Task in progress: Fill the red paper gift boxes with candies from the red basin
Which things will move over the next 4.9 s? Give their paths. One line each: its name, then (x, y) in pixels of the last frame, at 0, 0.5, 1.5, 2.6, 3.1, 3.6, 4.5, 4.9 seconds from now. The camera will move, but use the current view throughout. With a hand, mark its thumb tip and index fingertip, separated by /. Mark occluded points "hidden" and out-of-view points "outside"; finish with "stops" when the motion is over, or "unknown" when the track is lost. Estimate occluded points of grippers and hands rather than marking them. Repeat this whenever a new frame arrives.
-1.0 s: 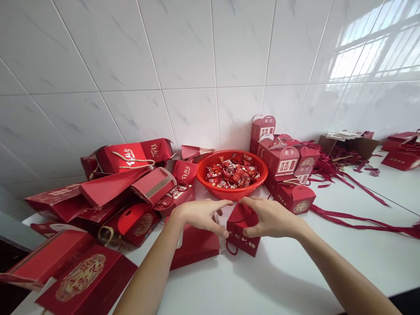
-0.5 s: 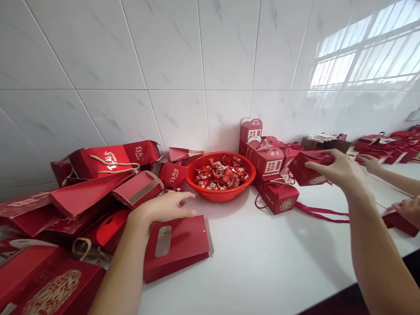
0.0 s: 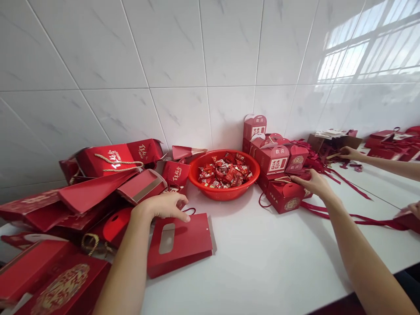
red paper gift box with oval window: (181, 243) (185, 246) (234, 204) (241, 221) stops
left hand: (189, 220)/(188, 207) (197, 220)/(192, 213) (229, 199)/(227, 178) (226, 194)/(229, 186) (232, 176)/(231, 170) (236, 171)/(232, 162) (236, 171)/(232, 169) (231, 178)/(230, 176)
right hand: (291, 176)/(302, 174) (222, 233)/(222, 219) (241, 183)/(246, 192) (253, 181)/(251, 193) (250, 185)/(251, 195) (244, 167)/(244, 162) (233, 163)/(232, 161) (230, 170)/(228, 168)

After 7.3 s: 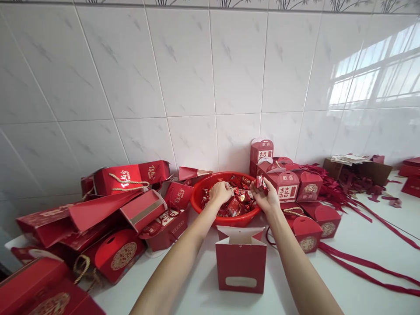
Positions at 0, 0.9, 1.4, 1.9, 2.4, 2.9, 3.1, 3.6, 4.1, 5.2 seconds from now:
red paper gift box with oval window: (241, 262) (241, 262) (241, 262) (241, 262) (241, 262) (241, 262) (241, 262) (244, 262) (243, 252) (249, 254)
handful of red wrapped candies: (260, 184) (261, 184) (259, 184) (258, 184) (258, 181) (250, 202) (250, 207) (263, 211) (252, 216) (248, 221)
left hand: (229, 190)/(230, 191) (232, 205)/(230, 197) (243, 201)/(239, 197) (251, 198)/(248, 194) (235, 183)/(232, 183) (234, 205)/(226, 206) (234, 209)/(225, 214) (241, 234)/(239, 240) (239, 246)/(239, 222) (240, 246)/(241, 215)
right hand: (261, 178)/(261, 179) (262, 177)/(262, 179) (260, 176)/(262, 178) (259, 176)/(262, 178) (255, 171)/(258, 172) (237, 196)/(244, 200) (236, 200)/(246, 205) (249, 206)/(273, 213) (243, 213)/(259, 216) (242, 215)/(247, 222)

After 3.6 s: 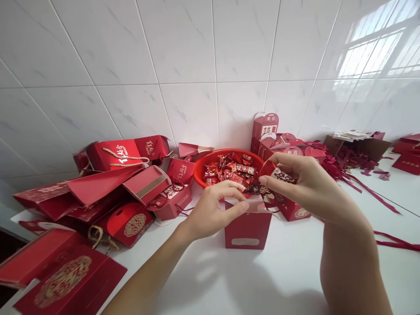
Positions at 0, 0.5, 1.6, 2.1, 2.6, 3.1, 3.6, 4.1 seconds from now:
red paper gift box with oval window: (247, 227) (245, 220) (251, 221) (251, 222) (249, 218) (248, 220) (251, 227) hidden
handful of red wrapped candies: (272, 182) (259, 188) (254, 192) (248, 238) (248, 238) (248, 238) (248, 238) hidden
left hand: (249, 203)/(247, 209) (245, 214)/(244, 194) (246, 214)/(245, 188) (247, 215)/(249, 194) (239, 208)/(247, 187) (237, 210)/(242, 207) (243, 212)/(244, 212) (234, 207)/(236, 206)
right hand: (260, 177)/(286, 183) (251, 185)/(268, 186) (249, 187)/(254, 193) (246, 191)/(245, 195) (253, 184)/(252, 183) (250, 196)/(261, 207) (257, 207)/(260, 212) unknown

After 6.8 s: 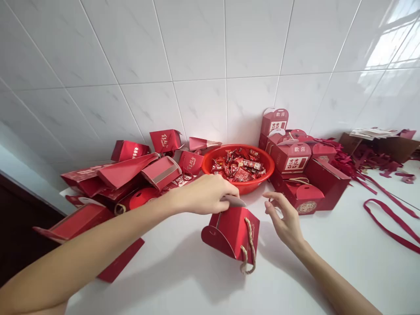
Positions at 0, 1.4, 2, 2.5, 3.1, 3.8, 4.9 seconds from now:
red gift box with rope handles: (232, 232) (245, 227) (243, 229) (246, 225) stops
handful of red and white wrapped candies: hidden hidden hidden hidden (235, 158) (236, 157) (252, 155)
left hand: (225, 204)/(236, 208) (227, 205)/(238, 208) (223, 220)/(241, 208) (235, 174)/(233, 169) (238, 162)/(236, 161) (233, 160)/(235, 153) (239, 171)/(236, 174)
right hand: (267, 202)/(264, 196) (256, 230)/(250, 217) (254, 210)/(260, 210) (270, 200)/(266, 194) (269, 197)/(265, 197) (242, 166)/(241, 159) (255, 156)/(259, 157)

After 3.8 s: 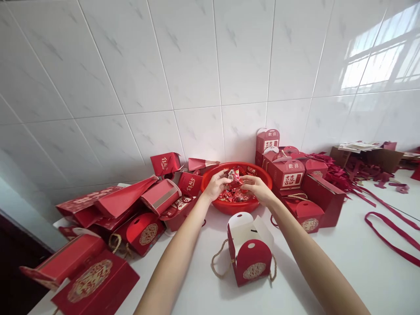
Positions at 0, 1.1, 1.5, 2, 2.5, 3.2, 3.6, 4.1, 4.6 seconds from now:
handful of red and white wrapped candies: (234, 177) (250, 174) (252, 174) (252, 175) (251, 175) (250, 174) (253, 174) (243, 192) (239, 217)
left hand: (232, 180)/(233, 172) (238, 190)/(236, 193) (228, 182)/(230, 177) (234, 207)/(238, 207) unknown
right hand: (241, 185)/(240, 178) (252, 175)/(257, 175) (253, 174)/(257, 174) (253, 174)/(257, 173) (254, 174)/(256, 174) (252, 175)/(255, 173) (257, 172)/(257, 168) (246, 194)/(239, 183) (246, 219)/(232, 212)

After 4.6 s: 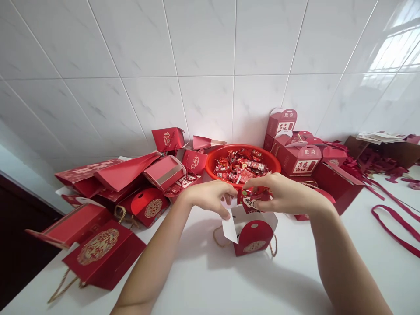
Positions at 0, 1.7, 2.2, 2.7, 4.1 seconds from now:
red gift box with rope handles: (252, 229) (241, 229) (240, 233) (242, 235) (242, 231)
left hand: (229, 220)/(237, 210) (228, 215)/(227, 216) (225, 223)/(222, 220) (230, 221)/(244, 203) (227, 218)/(245, 209)

